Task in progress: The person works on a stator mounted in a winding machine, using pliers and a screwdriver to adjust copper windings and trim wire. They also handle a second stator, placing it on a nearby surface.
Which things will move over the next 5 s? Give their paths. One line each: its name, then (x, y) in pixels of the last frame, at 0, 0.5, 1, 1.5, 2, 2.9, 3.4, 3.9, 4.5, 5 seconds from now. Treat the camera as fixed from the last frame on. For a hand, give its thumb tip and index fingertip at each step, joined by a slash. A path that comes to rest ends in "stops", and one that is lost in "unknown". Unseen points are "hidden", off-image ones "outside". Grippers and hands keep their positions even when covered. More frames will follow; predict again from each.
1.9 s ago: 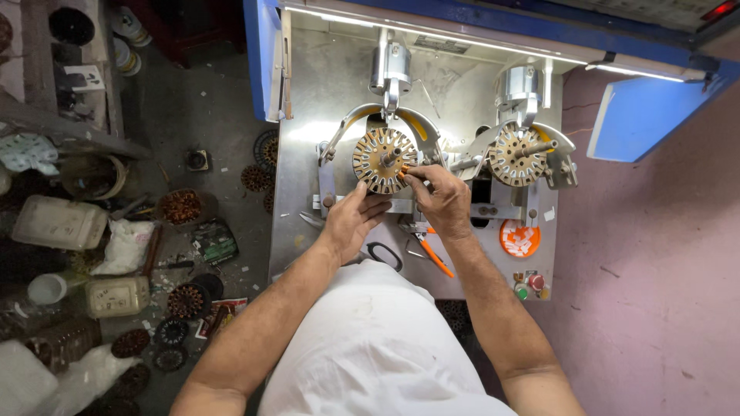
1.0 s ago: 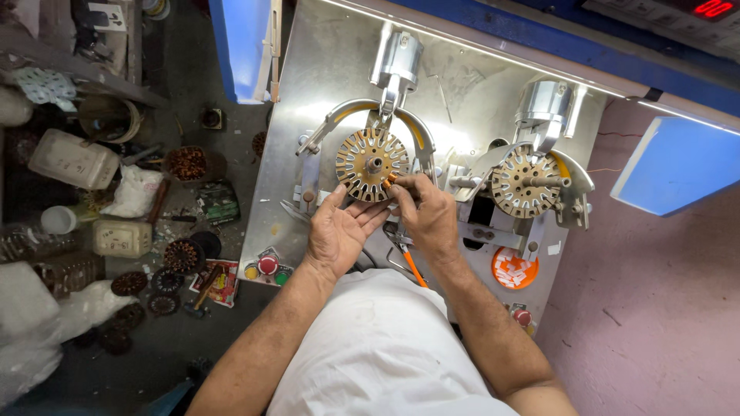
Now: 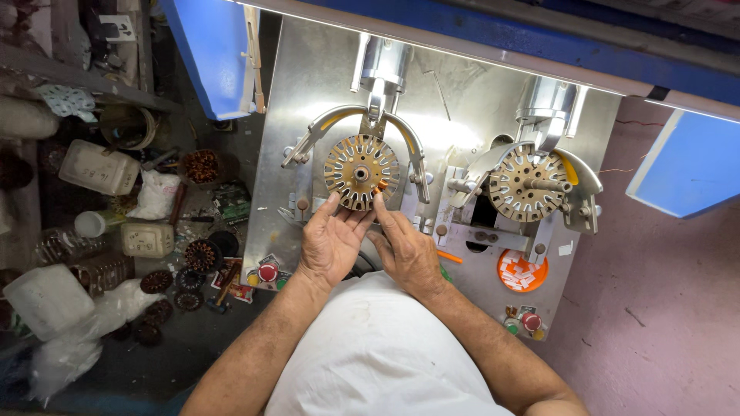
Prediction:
thin copper wire end: hidden hidden hidden hidden hidden hidden (390, 181) (372, 120) (447, 172) (433, 172)
left hand: (332, 196)/(354, 186) (330, 197)/(352, 189) (295, 252)/(295, 249) (294, 272)/(272, 259) (288, 276)/(274, 261) (267, 270)/(251, 232) (271, 237)/(267, 216) (313, 192)/(319, 178) (315, 201)/(318, 181) (326, 216)/(318, 169)
right hand: (372, 239)/(378, 194) (373, 247)/(382, 195) (550, 266)/(455, 196) (406, 253)/(396, 236) (374, 272)/(371, 258) (372, 248)/(369, 233) (393, 202)/(400, 179) (375, 126)/(387, 105) (460, 170)/(463, 164) (443, 174)/(446, 170)

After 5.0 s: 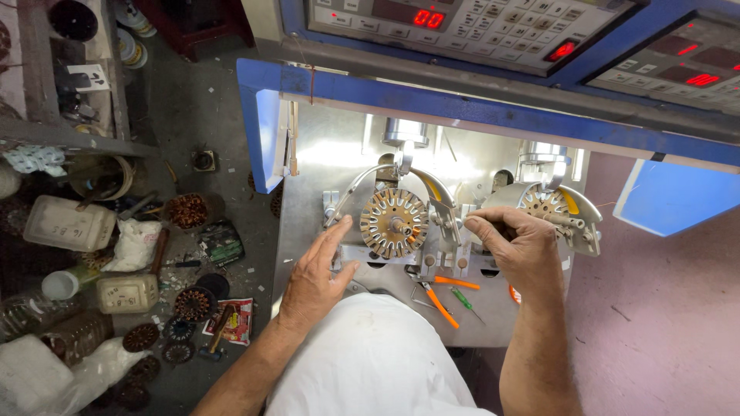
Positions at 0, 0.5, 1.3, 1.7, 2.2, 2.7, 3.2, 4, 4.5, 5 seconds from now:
thin copper wire end: (461, 220) (449, 217) (405, 182) (456, 231) (437, 251) (426, 248) (423, 251) (423, 251) (393, 234) (376, 231)
left hand: (358, 265)/(347, 222) (364, 268)/(350, 220) (383, 264)/(363, 201) (377, 275)/(355, 230) (375, 264)/(356, 227) (379, 263)/(358, 216) (365, 249)/(358, 210) (368, 253)/(361, 220) (384, 238)/(403, 239) (371, 239)/(392, 234)
right hand: (471, 221)/(472, 216) (460, 222)/(460, 215) (409, 183)/(412, 185) (463, 237)/(461, 235) (446, 258)/(440, 250) (436, 264)/(433, 244) (434, 265)/(428, 248) (433, 268)/(427, 251) (418, 294)/(423, 286) (352, 128)/(366, 44)

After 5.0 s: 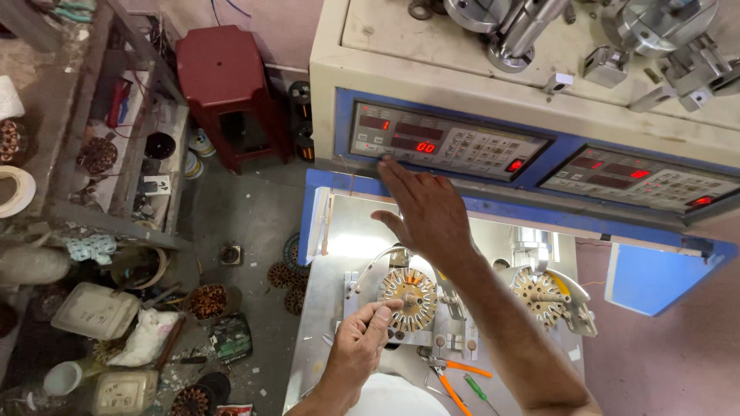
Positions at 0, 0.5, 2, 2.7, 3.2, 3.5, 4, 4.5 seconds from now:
thin copper wire end: (391, 304) (395, 311) (440, 325) (437, 330) (438, 329) (438, 331) (434, 334) (425, 340)
left hand: (387, 310)/(404, 308) (392, 316)/(407, 312) (404, 342)/(396, 328) (404, 338)/(378, 289) (337, 408)/(311, 356) outside/(302, 368) outside/(303, 360) (315, 406)/(298, 359)
right hand: (374, 218)/(385, 164) (378, 210)/(402, 164) (452, 333)/(440, 326) (446, 338)/(439, 330) (448, 339)/(440, 327) (449, 341)/(439, 330) (444, 344)/(436, 334) (434, 351)/(425, 342)

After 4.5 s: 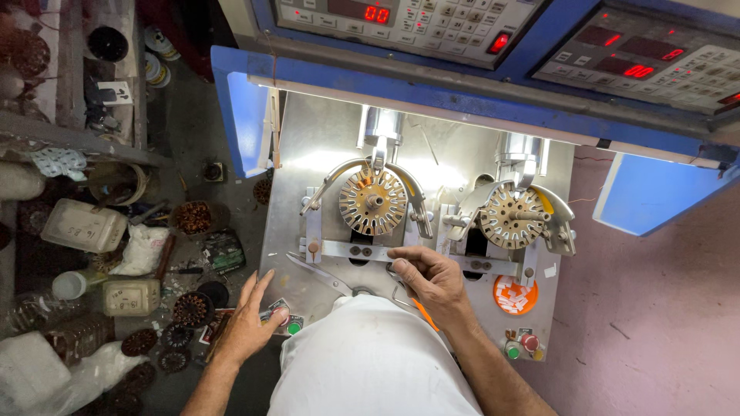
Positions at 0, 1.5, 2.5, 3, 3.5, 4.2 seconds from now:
thin copper wire end: (391, 255) (406, 250) (424, 249) (423, 249) (422, 252) (428, 255)
left hand: (288, 313)/(271, 271) (311, 290)/(298, 262) (302, 322)/(286, 313) (300, 331)/(283, 308) stops
right hand: (398, 266)/(391, 257) (418, 260)/(413, 250) (434, 261)/(430, 247) (434, 260)/(429, 246) (431, 263)/(425, 251) (437, 267)/(432, 252)

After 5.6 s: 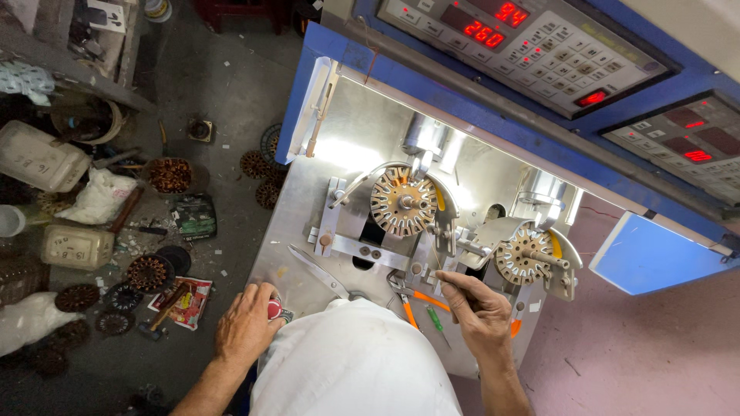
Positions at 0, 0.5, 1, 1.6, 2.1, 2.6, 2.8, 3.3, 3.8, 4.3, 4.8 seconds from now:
thin copper wire end: (438, 275) (439, 275) (436, 277) (431, 277) (425, 282) (365, 302) (358, 302) (403, 257) (403, 245) stops
left hand: (286, 324)/(271, 299) (286, 324)/(272, 300) (287, 326)/(272, 300) (285, 324)/(270, 299) (280, 320)/(276, 297) (319, 294)/(326, 286) (360, 281)/(370, 281) (353, 309)/(349, 315) (280, 276)/(287, 273) (210, 201)/(213, 198) (184, 163)/(191, 166)
right hand: (446, 290)/(444, 274) (445, 290)/(444, 275) (445, 293)/(443, 276) (438, 291)/(435, 276) (429, 295)/(427, 281) (365, 315)/(371, 300) (355, 319)/(361, 304) (406, 277)/(406, 260) (401, 255)/(405, 244) (401, 250)/(410, 242) (403, 252)/(412, 242)

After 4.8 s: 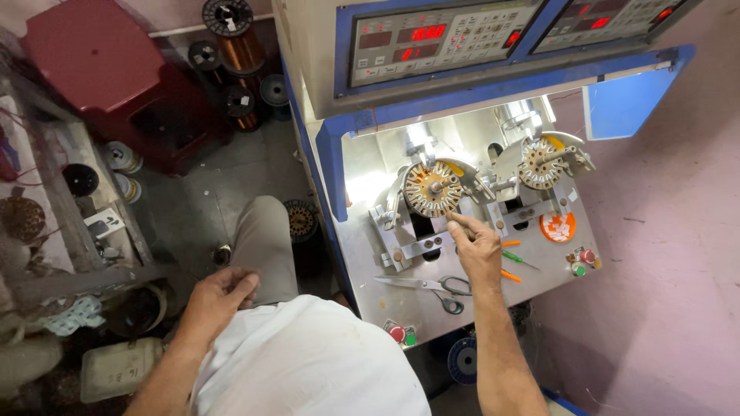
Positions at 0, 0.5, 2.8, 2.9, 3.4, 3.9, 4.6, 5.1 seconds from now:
thin copper wire end: (446, 216) (456, 228) hidden hidden (455, 228) (445, 226) (427, 220) (426, 215)
left hand: (254, 279)/(257, 278) (239, 98)/(243, 103) outside outside (258, 149)/(257, 141) (364, 258)/(367, 252) (428, 233)/(432, 234) (427, 234)/(427, 235)
right hand: (451, 224)/(451, 214) (458, 236)/(459, 227) (468, 233)/(470, 234) (469, 241)/(471, 242) (457, 236)/(455, 232) (448, 234)/(444, 229) (448, 295)/(445, 289) (480, 256)/(479, 246)

